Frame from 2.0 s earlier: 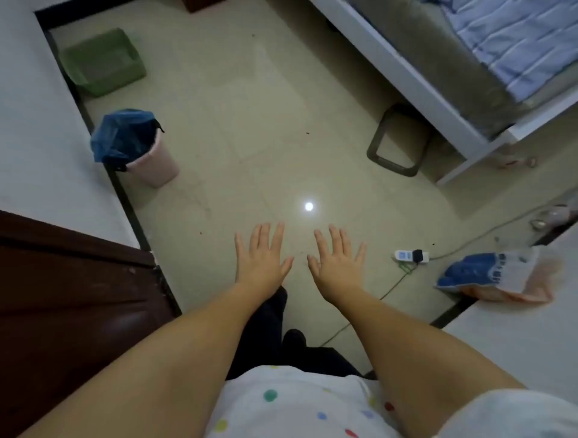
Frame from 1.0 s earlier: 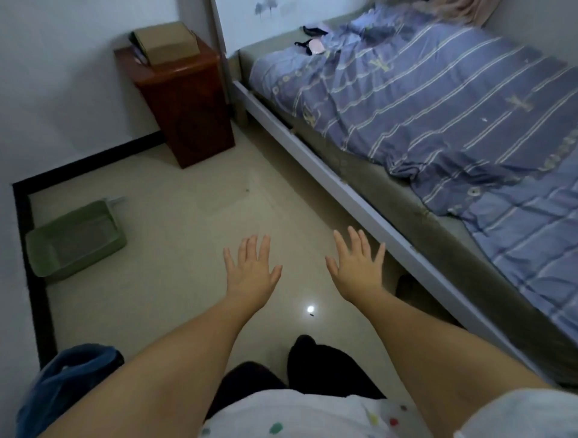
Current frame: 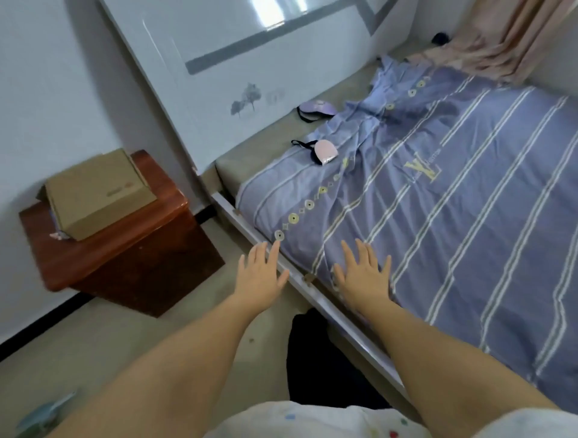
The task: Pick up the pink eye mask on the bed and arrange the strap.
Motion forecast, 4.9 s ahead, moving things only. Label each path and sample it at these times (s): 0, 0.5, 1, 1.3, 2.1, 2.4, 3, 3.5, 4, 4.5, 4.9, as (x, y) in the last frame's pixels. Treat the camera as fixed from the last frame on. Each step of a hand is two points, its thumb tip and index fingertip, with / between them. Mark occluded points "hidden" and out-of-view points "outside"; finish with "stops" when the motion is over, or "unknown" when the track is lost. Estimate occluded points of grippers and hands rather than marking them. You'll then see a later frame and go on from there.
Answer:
pink eye mask: (325, 151) (325, 151) (325, 151) (319, 140) (278, 61) (215, 28) (223, 31) (237, 45) (250, 37) (267, 49) (269, 45)
left hand: (286, 268)/(274, 239) (315, 170)/(307, 171) (320, 157)/(319, 164) (312, 139)/(314, 145) (270, 65)/(274, 66) (198, 20)/(210, 27) (225, 67)/(235, 76) (242, 82)/(252, 88) (240, 66)/(239, 77) (270, 91)/(265, 95) (267, 89)/(269, 96)
right hand: (337, 262)/(344, 240) (333, 188)/(340, 182) (324, 203)/(332, 194) (343, 145)/(335, 152) (281, 28)/(281, 44) (225, 23)/(219, 30) (233, 21)/(229, 25) (245, 37)/(243, 41) (262, 48)/(258, 45) (275, 41)/(271, 36) (277, 39)/(272, 33)

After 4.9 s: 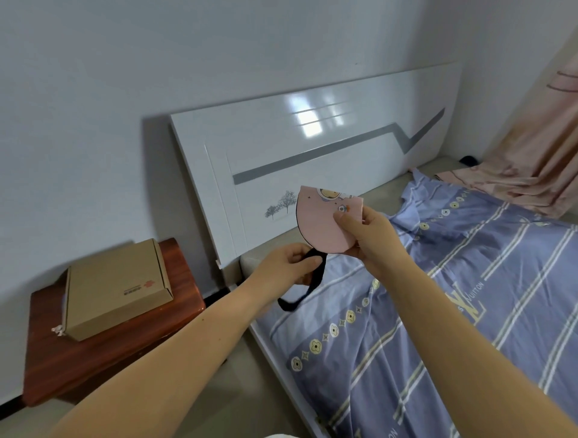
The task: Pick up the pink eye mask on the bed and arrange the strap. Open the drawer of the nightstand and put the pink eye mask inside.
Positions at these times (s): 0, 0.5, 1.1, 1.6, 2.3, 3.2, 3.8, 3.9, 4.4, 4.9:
pink eye mask: (328, 219) (319, 228) (342, 300) (233, 286) (195, 350) (189, 352) (205, 391) (201, 390) (123, 392) (121, 389)
wooden nightstand drawer: hidden hidden hidden (117, 365) (117, 365) (141, 365) (156, 392) (159, 391) (176, 376) (176, 376)
left hand: (319, 258)/(320, 261) (324, 293)/(314, 287) (329, 280)/(346, 264) (201, 295)/(222, 281) (91, 393)/(73, 393) (77, 431)/(62, 421) outside outside (115, 403)/(110, 403) (103, 412)/(91, 410)
right hand: (336, 212)/(332, 205) (330, 215)/(327, 213) (303, 265)/(308, 272) (251, 261)/(233, 262) (200, 342)/(202, 343) (199, 347)/(198, 345) (216, 386)/(213, 386) (213, 385)/(208, 384) (133, 387)/(133, 387) (143, 382)/(157, 373)

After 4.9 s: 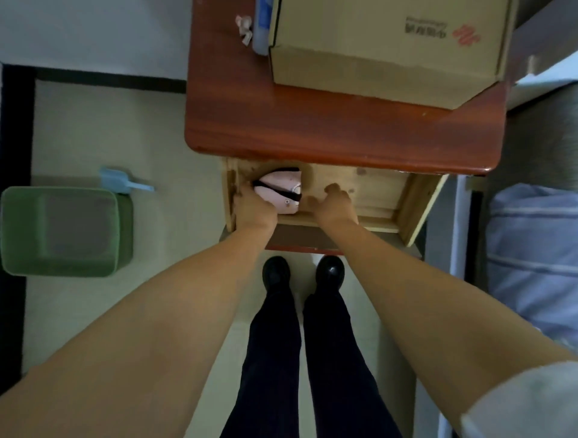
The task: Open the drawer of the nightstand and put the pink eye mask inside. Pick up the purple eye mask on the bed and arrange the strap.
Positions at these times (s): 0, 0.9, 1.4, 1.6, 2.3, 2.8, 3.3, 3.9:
left hand: (261, 199)/(246, 183) outside outside outside unknown
right hand: (313, 195)/(327, 190) outside outside outside unknown

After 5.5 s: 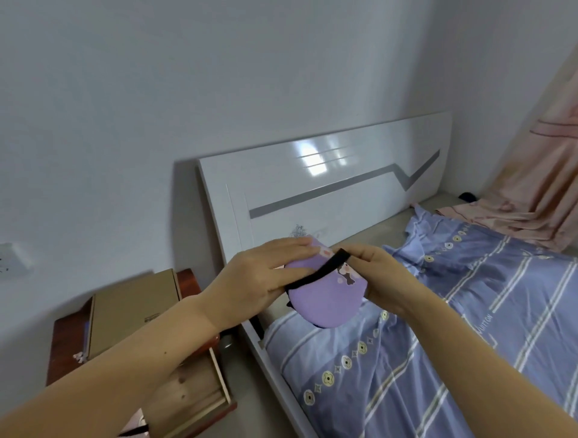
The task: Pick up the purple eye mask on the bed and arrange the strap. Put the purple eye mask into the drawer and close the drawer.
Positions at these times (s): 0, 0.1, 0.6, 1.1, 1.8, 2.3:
purple eye mask: (325, 287) (320, 285) (194, 371) (148, 395) (147, 382) (147, 382)
wooden nightstand drawer: (181, 400) (181, 400) (181, 400) (181, 400) (181, 400) (132, 388)
left hand: (303, 266)/(315, 263) (287, 261)/(312, 269) (192, 389)/(201, 388) (152, 412)/(155, 417) outside outside/(103, 434)
right hand: (334, 260)/(320, 261) (342, 261)/(319, 261) (227, 365)/(226, 370) (187, 400)/(187, 406) (206, 424)/outside (195, 386)/(190, 380)

